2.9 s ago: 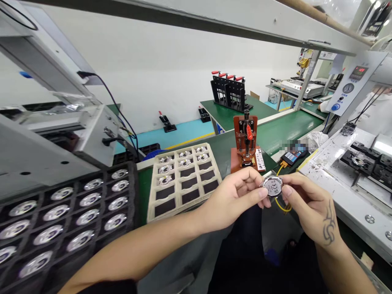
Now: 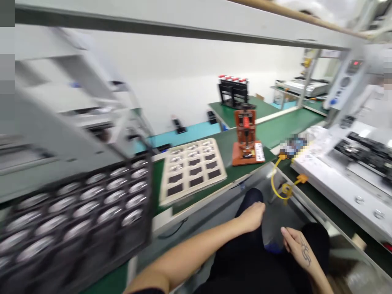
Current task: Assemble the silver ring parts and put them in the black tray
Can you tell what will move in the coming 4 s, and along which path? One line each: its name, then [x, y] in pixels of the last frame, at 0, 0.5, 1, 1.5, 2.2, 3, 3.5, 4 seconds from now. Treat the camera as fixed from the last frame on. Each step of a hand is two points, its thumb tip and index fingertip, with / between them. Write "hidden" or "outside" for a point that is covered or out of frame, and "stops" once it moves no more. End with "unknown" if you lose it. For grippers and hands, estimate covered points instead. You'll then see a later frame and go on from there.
left hand: [262, 215]/[263, 212] [262, 198]/[259, 191] [261, 196]/[260, 191] stops
right hand: [282, 228]/[288, 249] [329, 250]/[326, 266] [352, 260]/[341, 268] outside outside outside outside unknown

